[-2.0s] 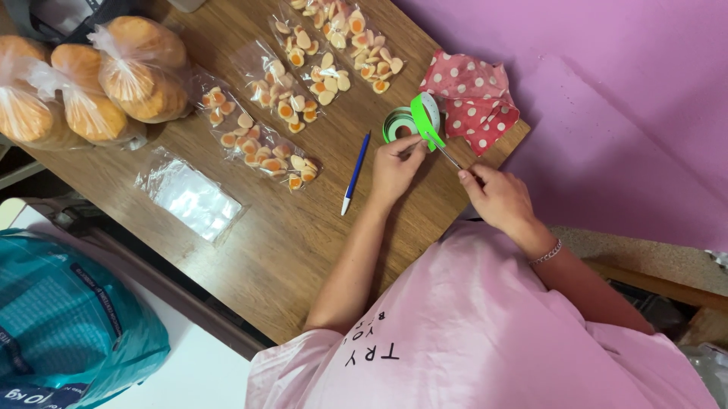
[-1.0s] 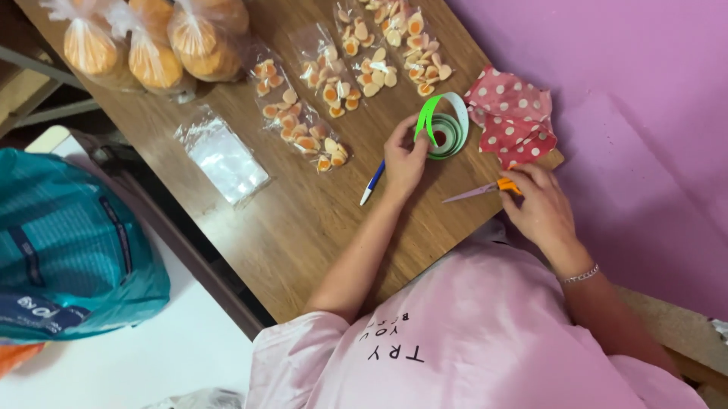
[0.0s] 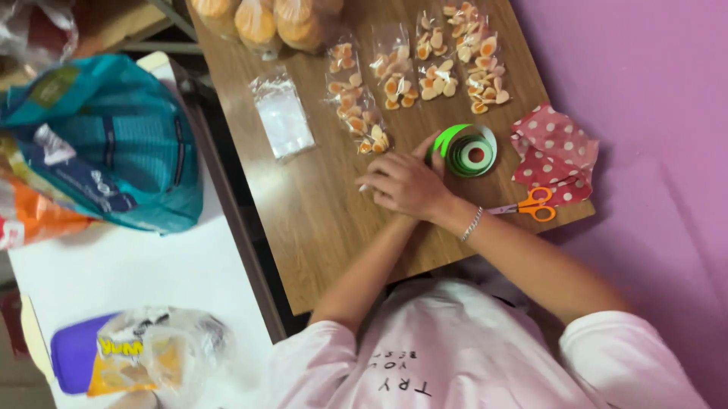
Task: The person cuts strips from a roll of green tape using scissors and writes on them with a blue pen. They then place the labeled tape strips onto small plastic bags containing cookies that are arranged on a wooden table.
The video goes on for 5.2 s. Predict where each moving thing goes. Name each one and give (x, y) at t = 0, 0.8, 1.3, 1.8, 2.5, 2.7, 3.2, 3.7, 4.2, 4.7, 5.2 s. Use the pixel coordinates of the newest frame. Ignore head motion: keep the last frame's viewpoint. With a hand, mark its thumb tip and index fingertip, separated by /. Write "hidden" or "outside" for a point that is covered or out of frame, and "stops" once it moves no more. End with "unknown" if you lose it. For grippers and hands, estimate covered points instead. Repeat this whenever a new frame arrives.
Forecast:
roll of green label tape: (469, 150) (452, 153) (441, 149) (445, 141) (450, 141) (450, 141) (453, 139) (443, 136) (450, 138) (453, 139) (456, 144)
blue pen with white cap: (366, 186) (377, 156) (393, 143) (389, 139) (407, 132) (410, 129) (414, 130) (404, 143) (401, 144) (406, 149) (406, 145)
left hand: (433, 160)/(425, 150) (373, 195)/(370, 184) (412, 227)/(417, 213) (432, 221)/(427, 191) (430, 222)/(418, 175) (427, 213)/(408, 170) (428, 217)/(414, 178) (421, 213)/(417, 189) (426, 226)/(418, 189) stops
right hand: (379, 189)/(365, 183) (416, 145)/(393, 146) (394, 145)/(406, 145) (393, 147)/(387, 159) (401, 147)/(412, 147) (406, 145)/(419, 145) (407, 137)/(419, 141) (398, 156)/(405, 154) (393, 159)/(402, 157) (392, 166)/(405, 161) (395, 166)/(411, 165)

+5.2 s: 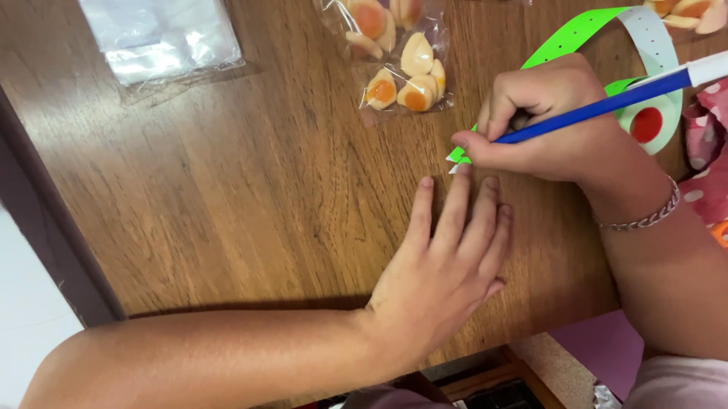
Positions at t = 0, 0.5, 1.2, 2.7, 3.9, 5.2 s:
roll of green label tape: (643, 111) (646, 112) (635, 120) (635, 120) (623, 125) (467, 167)
blue pen with white cap: (603, 107) (605, 105) (593, 113) (569, 126) (560, 130) (558, 134)
left hand: (502, 285)/(507, 205) (503, 284)/(503, 202) (492, 256)/(493, 211) (493, 261)/(492, 214) (488, 253)/(493, 210) (492, 251)/(492, 210)
right hand: (452, 133)/(501, 143) (454, 134)/(500, 144) (444, 142)/(497, 150) (440, 148)/(500, 151) (436, 147)/(498, 160) (443, 150)/(525, 168)

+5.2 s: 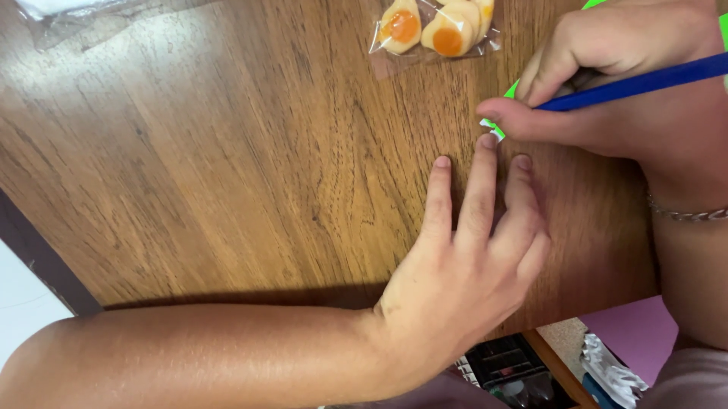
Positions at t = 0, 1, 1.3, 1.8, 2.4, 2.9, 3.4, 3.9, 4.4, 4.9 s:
roll of green label tape: (498, 127) (497, 117) outside outside (495, 119) (493, 120) (500, 111) (519, 89) (504, 95) (504, 95)
blue pen with white cap: (635, 85) (656, 77) (663, 73) (650, 76) (651, 72) (643, 74) (662, 81) (671, 93) (669, 88) (649, 89)
left hand: (526, 238)/(529, 186) (521, 249)/(524, 181) (524, 270)/(514, 168) (517, 267)/(511, 172) (518, 259)/(508, 171) (518, 260)/(510, 172) (510, 231)/(502, 182) (513, 226)/(500, 198) stops
right hand: (471, 105)/(578, 131) (488, 87)/(606, 112) (480, 88)/(587, 121) (473, 96)/(559, 120) (479, 82)/(594, 115) (480, 75)/(579, 124) (490, 82)/(568, 121) (500, 82)/(603, 115) (479, 94)/(561, 130) (480, 95)/(559, 130)

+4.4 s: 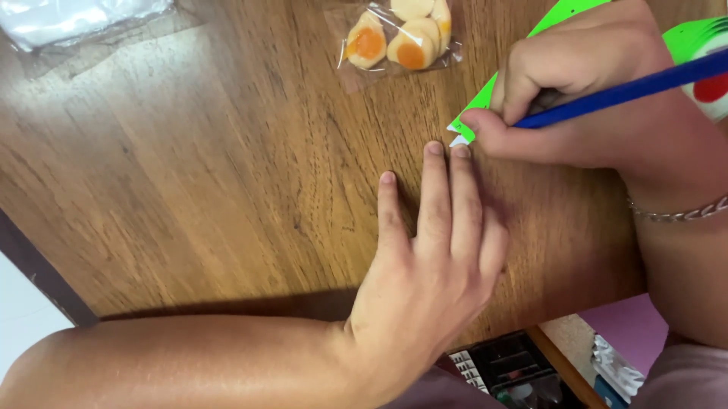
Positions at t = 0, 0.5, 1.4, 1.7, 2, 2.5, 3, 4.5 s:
roll of green label tape: (478, 102) (476, 102) (475, 103) (462, 127) (466, 124) (464, 127) (467, 123) (472, 120)
blue pen with white cap: (626, 92) (610, 93) (601, 96) (600, 96) (602, 92) (600, 94) (602, 93) (613, 78)
right hand: (452, 103)/(529, 135) (455, 103)/(530, 135) (456, 100)/(556, 119) (458, 110)/(559, 124) (455, 102)/(564, 117) (451, 101)/(564, 127) (465, 90)/(550, 131) (472, 88)/(536, 117)

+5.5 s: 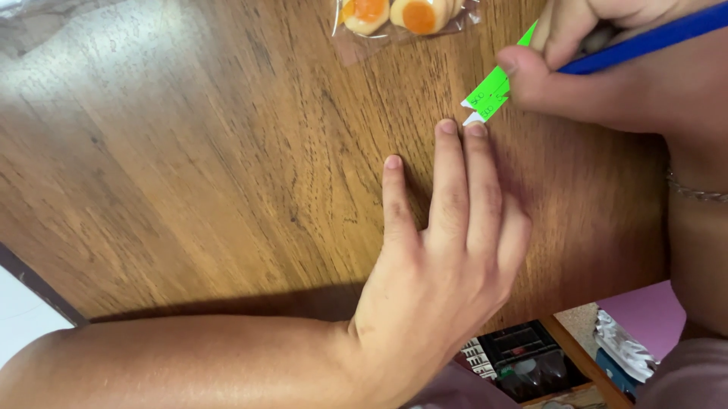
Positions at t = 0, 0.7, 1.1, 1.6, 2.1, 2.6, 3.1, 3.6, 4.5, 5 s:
roll of green label tape: (490, 92) (493, 90) (491, 91) (512, 70) (492, 91) (487, 98) (486, 98) (487, 101) (487, 97) (491, 94)
blue pen with white cap: (646, 42) (646, 41) (643, 44) (657, 51) (659, 34) (655, 33) (646, 36) (640, 40) stops
left hand: (505, 218)/(489, 189) (508, 216)/(491, 186) (503, 217)/(488, 189) (501, 217)/(485, 194) (512, 221)/(493, 167) (515, 245)/(499, 160) (504, 212)/(492, 166) stops
right hand: (498, 57)/(561, 76) (503, 53)/(563, 74) (500, 50)/(564, 74) (542, 24)/(601, 60) (499, 46)/(564, 66) (483, 55)/(548, 73) (484, 53)/(542, 75) (473, 61)/(535, 73) (490, 33)/(546, 68) (501, 33)/(555, 65)

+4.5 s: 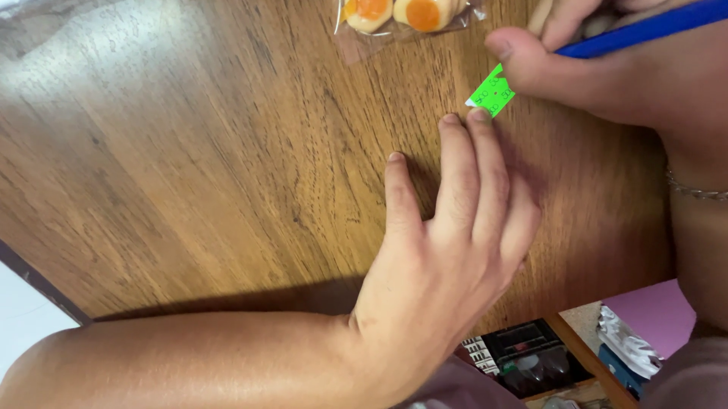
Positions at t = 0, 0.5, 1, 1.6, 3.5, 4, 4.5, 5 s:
roll of green label tape: (493, 92) (497, 89) (507, 77) (504, 83) (508, 82) (509, 81) (517, 78) (501, 88)
blue pen with white cap: (643, 31) (644, 33) (654, 28) (650, 17) hidden hidden (658, 12) (686, 8)
left hand: (513, 203)/(500, 163) (511, 205)/(501, 161) (514, 204)/(499, 166) (513, 220)/(505, 164) (504, 206)/(506, 159) (508, 202)/(511, 155) (515, 215)/(509, 165) (515, 256)/(505, 151)
right hand: (495, 27)/(552, 63) (506, 27)/(562, 60) outside/(622, 61) (513, 24)/(585, 56) unknown

